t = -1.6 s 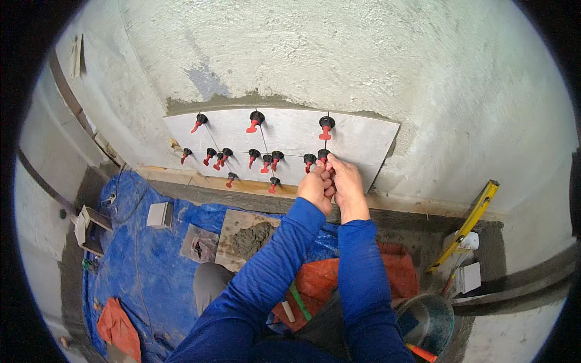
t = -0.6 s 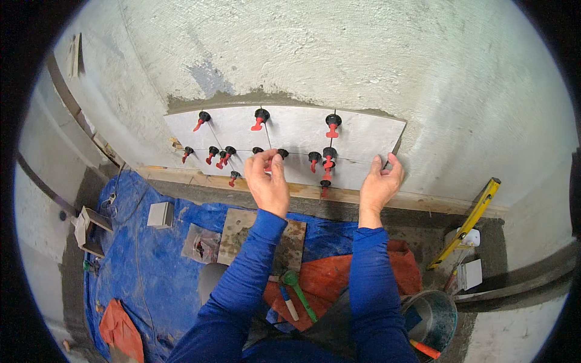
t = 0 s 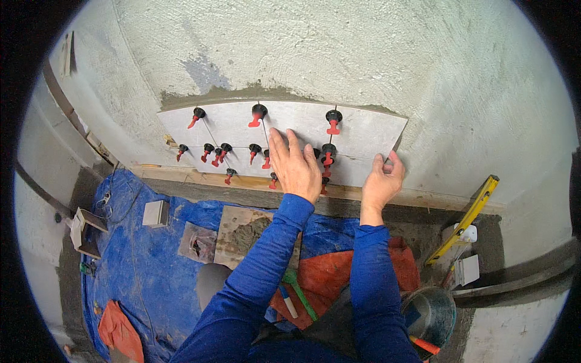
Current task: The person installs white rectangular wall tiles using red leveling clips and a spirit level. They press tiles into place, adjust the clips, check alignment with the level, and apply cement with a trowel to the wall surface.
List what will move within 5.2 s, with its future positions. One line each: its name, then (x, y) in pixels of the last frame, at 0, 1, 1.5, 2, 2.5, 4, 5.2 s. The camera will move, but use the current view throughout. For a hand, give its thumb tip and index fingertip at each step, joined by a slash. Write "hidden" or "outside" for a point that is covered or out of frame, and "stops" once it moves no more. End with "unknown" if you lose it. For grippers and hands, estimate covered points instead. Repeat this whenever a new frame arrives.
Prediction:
left hand: (308, 148)/(289, 132) (324, 141)/(288, 130) (305, 184)/(299, 164) (293, 173)/(291, 165) (260, 161)/(259, 156) (259, 174)/(257, 171) (320, 106)/(327, 99)
right hand: (378, 157)/(392, 152) (378, 157)/(392, 149) (378, 150)/(384, 150) (397, 139)/(407, 138) (396, 152)/(399, 149) (385, 150)/(404, 137) (386, 135)/(406, 119)

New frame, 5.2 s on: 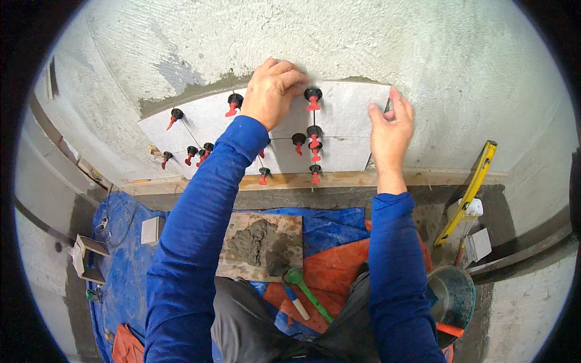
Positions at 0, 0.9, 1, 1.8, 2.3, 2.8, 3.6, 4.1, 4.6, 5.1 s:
left hand: (298, 88)/(304, 80) (295, 87)/(312, 82) (295, 87)/(311, 82) (297, 78)/(301, 78) (299, 77)/(300, 79) (289, 84)/(301, 75) (288, 86)/(301, 77) (287, 86)/(304, 79) (279, 217)/(288, 197) (265, 227)/(272, 212)
right hand: (372, 109)/(390, 90) (375, 112)/(392, 91) (374, 111)/(392, 90) (384, 97)/(391, 81) (387, 101)/(392, 80) (378, 123)/(383, 125) (371, 125)/(375, 132) (389, 106)/(397, 102) (360, 134)/(383, 140) (369, 131)/(384, 138)

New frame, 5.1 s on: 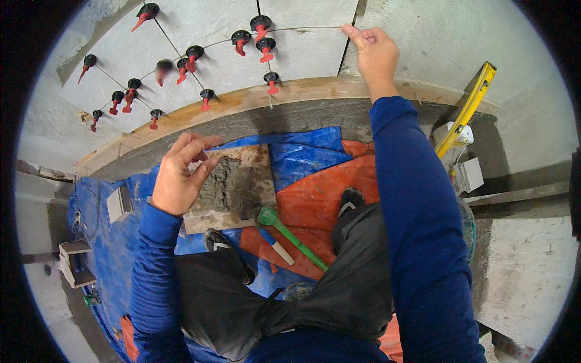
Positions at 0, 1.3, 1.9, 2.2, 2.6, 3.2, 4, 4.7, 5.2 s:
left hand: (213, 163)/(218, 141) (225, 170)/(228, 151) (230, 174)/(234, 156) (232, 174)/(235, 155) (228, 178)/(233, 157) (232, 179)/(233, 159) (204, 186)/(204, 168) (196, 188)/(194, 173) (218, 150)/(212, 131)
right hand: (340, 28)/(360, 40) (345, 29)/(355, 40) (342, 32)/(352, 43) (346, 32)/(354, 43) (350, 33)/(359, 44) (346, 28)/(354, 41) (362, 50)/(366, 61) (355, 46)/(358, 55) (365, 47)/(369, 60)

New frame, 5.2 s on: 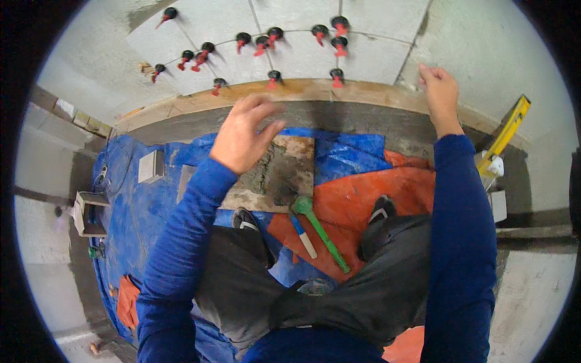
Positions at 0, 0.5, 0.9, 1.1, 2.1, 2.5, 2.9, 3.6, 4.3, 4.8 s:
left hand: (281, 123)/(280, 105) (323, 36)/(288, 7) (309, 42)/(285, 15) (307, 42)/(286, 15) (321, 29)/(284, 7) (321, 35)/(289, 10) (325, 37)/(287, 8) (319, 35)/(292, 9) (311, 35)/(291, 11) (303, 5)/outside
right hand: (421, 64)/(421, 77) (414, 50)/(419, 54) (313, 41)/(293, 12) (305, 39)/(289, 10) (400, 45)/(400, 19) (315, 37)/(292, 7) (302, 34)/(279, 6) (362, 39)/(360, 9) (407, 33)/(427, 17) (402, 20)/(426, 12)

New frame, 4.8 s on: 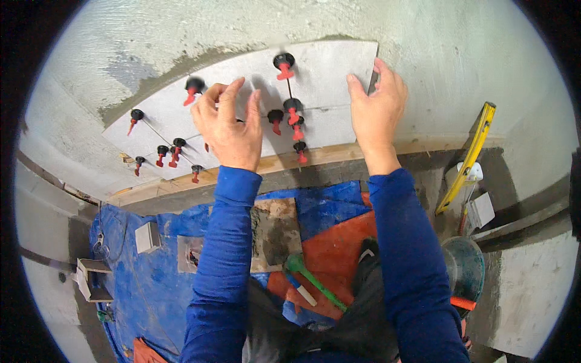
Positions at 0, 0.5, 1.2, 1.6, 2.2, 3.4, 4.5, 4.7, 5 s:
left hand: (255, 94)/(240, 80) (228, 133)/(236, 113) outside outside (302, 255)/(290, 246) (292, 219)/(285, 217) (292, 204)/(286, 203) (276, 152)/(270, 152) (292, 110)/(277, 117)
right hand: (352, 80)/(375, 62) (366, 70)/(380, 57) (397, 105)/(408, 89) (399, 115)/(406, 100) (307, 105)/(309, 119) (293, 111)/(290, 127) (294, 117)/(299, 124) (295, 118)/(300, 125) (291, 119)/(295, 126)

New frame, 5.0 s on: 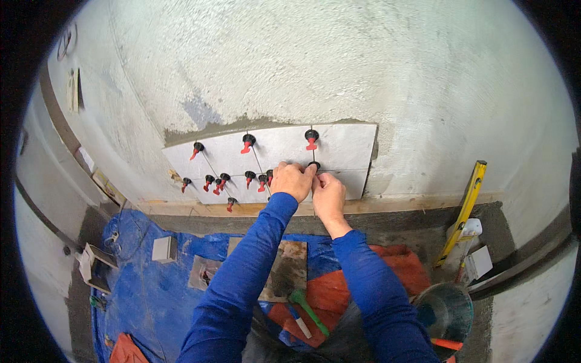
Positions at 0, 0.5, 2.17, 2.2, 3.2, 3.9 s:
left hand: (314, 169)/(302, 173) (313, 168)/(301, 175) (295, 170)/(282, 149) (298, 167)/(290, 146) (307, 145)/(306, 138) (318, 147)/(304, 144)
right hand: (313, 175)/(315, 181) (308, 179)/(311, 181) (356, 171)/(371, 163) (356, 169)/(371, 162) (311, 147)/(307, 154) (357, 150)/(376, 143)

